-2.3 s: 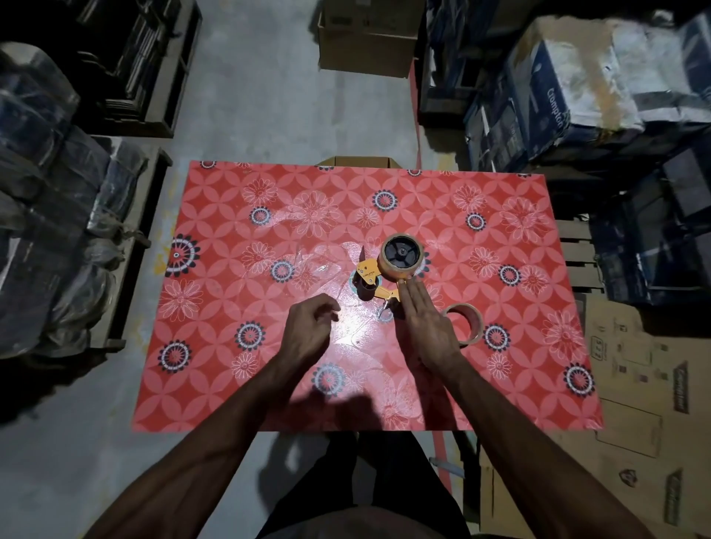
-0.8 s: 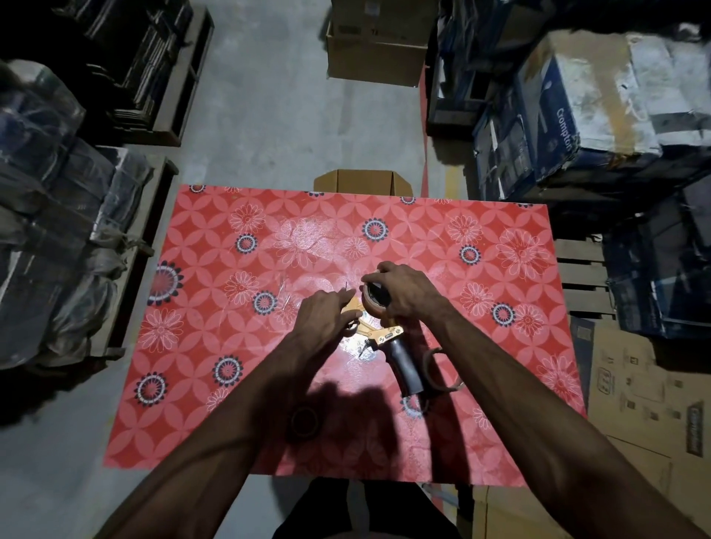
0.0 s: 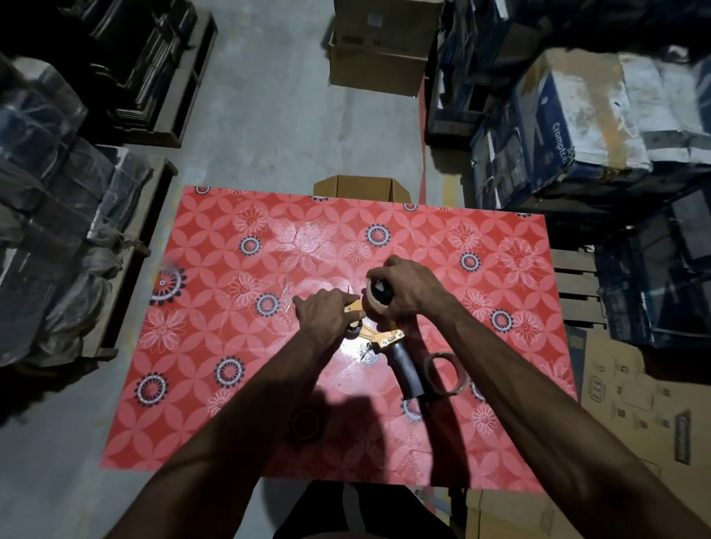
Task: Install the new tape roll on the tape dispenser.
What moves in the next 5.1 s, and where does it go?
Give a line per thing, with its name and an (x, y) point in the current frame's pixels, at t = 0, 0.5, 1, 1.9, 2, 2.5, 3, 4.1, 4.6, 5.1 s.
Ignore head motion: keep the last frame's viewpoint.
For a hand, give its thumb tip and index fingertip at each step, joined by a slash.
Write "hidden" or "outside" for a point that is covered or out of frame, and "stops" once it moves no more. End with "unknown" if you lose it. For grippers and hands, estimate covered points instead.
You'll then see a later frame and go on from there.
clear tape roll: (380, 298) (381, 305) (362, 265) (352, 330) (345, 329) (370, 374) (404, 384) (442, 371) (443, 356) (445, 357)
left hand: (365, 310)/(355, 297) (363, 316)/(352, 303) (361, 307)/(351, 312) (371, 378)/(356, 299) (366, 367)/(341, 310) (379, 377)/(368, 337) (398, 359)/(404, 365) (454, 393)/(439, 350) (460, 362)/(442, 340) (470, 367)/(459, 325)
right hand: (376, 310)/(367, 274) (380, 329)/(370, 280) (342, 286)/(351, 236) (377, 338)/(352, 343) (375, 351)/(352, 348) (365, 394)/(364, 379) (435, 381)/(405, 381) (465, 343)/(436, 358) (485, 337)/(454, 367) (476, 328)/(445, 356)

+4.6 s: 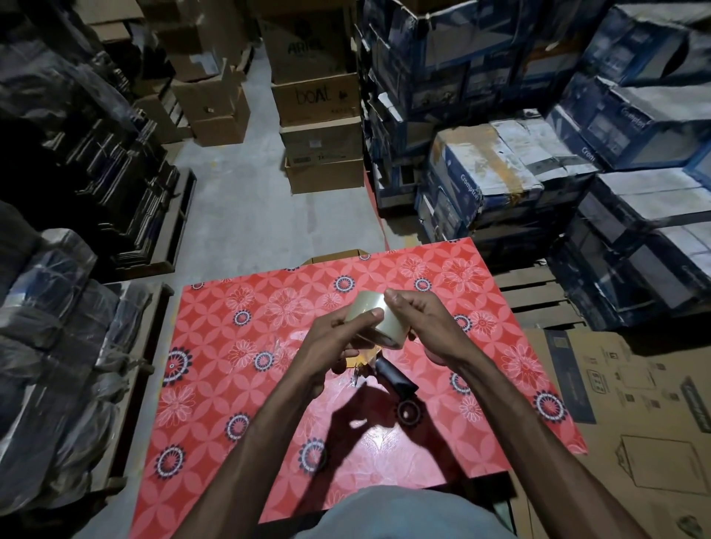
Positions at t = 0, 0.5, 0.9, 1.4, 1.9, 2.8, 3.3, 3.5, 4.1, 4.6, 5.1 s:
clear tape roll: (377, 319) (377, 318) (376, 322) (377, 319) (371, 319) (366, 327) (366, 323) (364, 323) (369, 316) (363, 315) (365, 321)
left hand: (380, 312)/(376, 312) (385, 310)/(379, 294) (368, 324)/(377, 321) (368, 328)/(365, 278) (372, 304)/(364, 274) (367, 321)/(359, 281) (367, 310)/(358, 280) (365, 314)/(359, 282) (365, 304)/(369, 298) (365, 309)/(356, 283) (366, 323)/(358, 286)
right hand: (386, 287)/(382, 320) (382, 286)/(376, 317) (376, 292)/(379, 326) (375, 287)/(381, 322) (363, 282)/(363, 316) (359, 294)/(362, 329) (356, 285)/(355, 320) (356, 288)/(357, 324) (363, 270)/(375, 311) (358, 281)/(368, 316) (363, 290)/(366, 323)

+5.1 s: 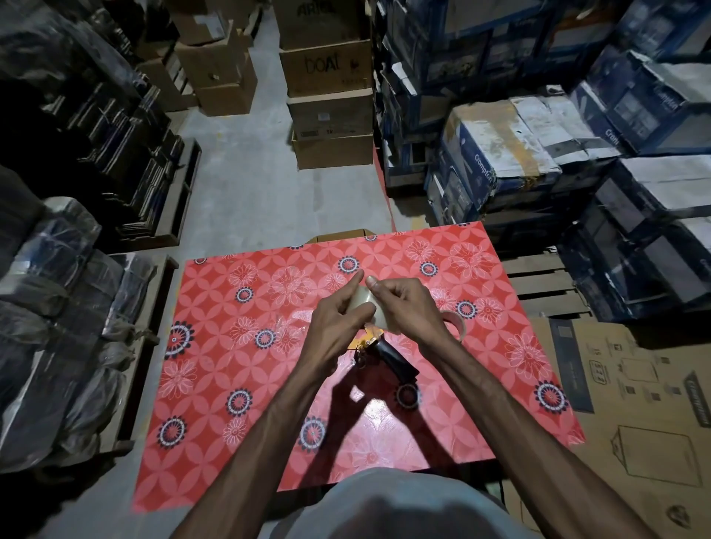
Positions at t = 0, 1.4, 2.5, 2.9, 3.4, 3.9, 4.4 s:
clear tape roll: (369, 306) (371, 302) (377, 288) (386, 285) (409, 292) (420, 299) (414, 307)
left hand: (370, 308)/(363, 269) (364, 306)/(359, 279) (359, 296)/(363, 302) (353, 291)/(356, 301) (339, 299)/(345, 302) (348, 310)/(351, 315) (344, 314)/(353, 301)
right hand: (368, 274)/(369, 307) (370, 262)/(368, 298) (383, 261)/(382, 295) (393, 257)/(391, 290) (407, 270)/(414, 292) (421, 287)/(441, 302) (419, 300)/(434, 316)

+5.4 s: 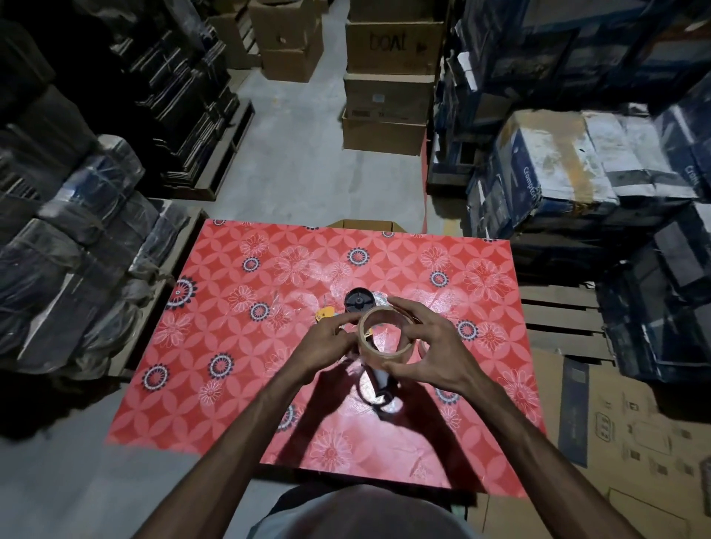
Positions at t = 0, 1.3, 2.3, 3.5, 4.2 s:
clear tape roll: (386, 336) (369, 259) (363, 291) (356, 300) (356, 299)
left hand: (359, 332)/(371, 318) (326, 288)/(331, 277) (324, 307)/(325, 309) (332, 337)/(335, 342) (332, 340)/(334, 348)
right hand: (387, 363)/(399, 355) (364, 281)/(375, 272) (362, 314)/(360, 265) (367, 307)/(335, 285) (366, 308)/(335, 283)

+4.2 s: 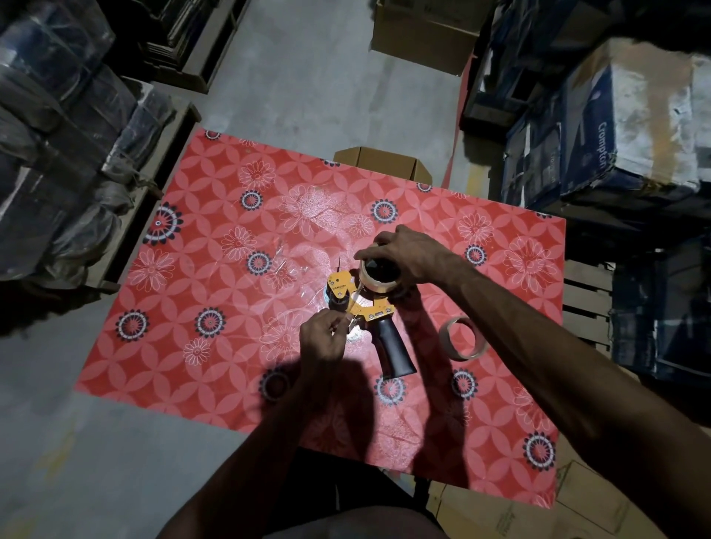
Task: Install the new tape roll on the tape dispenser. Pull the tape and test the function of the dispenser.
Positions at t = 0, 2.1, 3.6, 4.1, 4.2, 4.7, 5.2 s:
yellow and black tape dispenser: (372, 310) (363, 314) (397, 292) (400, 290) (397, 292) (389, 308) (414, 320)
clear tape roll: (381, 272) (380, 277) (417, 271) (419, 264) (415, 265) (407, 279) (434, 299)
left hand: (345, 315)/(346, 325) (342, 315)/(336, 325) (348, 329)/(333, 345) (324, 324)/(310, 334) (311, 312)/(301, 324) (315, 285)/(312, 291) (336, 302)/(327, 312)
right hand: (392, 286)/(357, 249) (363, 329)/(373, 292) (402, 327)/(421, 307) (413, 322)/(446, 294) (412, 325)/(448, 292) (377, 345)/(417, 324) (408, 346)/(435, 344)

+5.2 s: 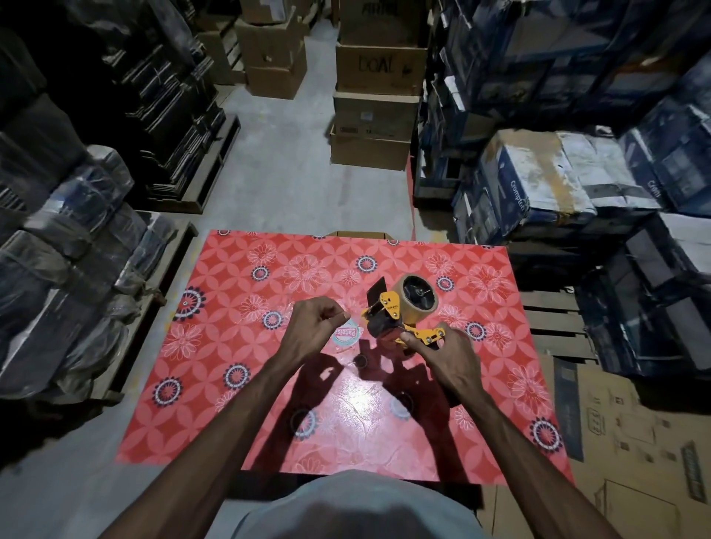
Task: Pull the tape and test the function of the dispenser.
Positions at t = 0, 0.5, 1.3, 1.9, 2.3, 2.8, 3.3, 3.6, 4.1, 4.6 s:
yellow and black tape dispenser: (407, 326) (411, 326) (390, 329) (365, 329) (362, 326) (361, 321) (357, 323) (357, 324) (346, 322) (338, 338)
clear tape roll: (416, 298) (424, 300) (401, 294) (375, 295) (372, 291) (370, 286) (364, 288) (364, 287) (356, 292) (336, 307)
left hand: (346, 316)/(340, 325) (347, 315)/(347, 314) (316, 342)/(310, 312) (337, 354)/(333, 329) (334, 347)/(323, 334) (334, 337)/(334, 334) (321, 340)/(321, 328) (322, 337)/(331, 333) (313, 344)/(316, 333) (322, 371)/(319, 339)
right hand: (404, 332)/(427, 339) (408, 343)/(421, 347) (388, 346)/(418, 334) (367, 342)/(389, 324) (368, 340)/(385, 324) (363, 332)/(384, 316) (357, 335)/(377, 320) (355, 335)/(376, 319) (349, 336)/(364, 327) (361, 347)/(355, 323)

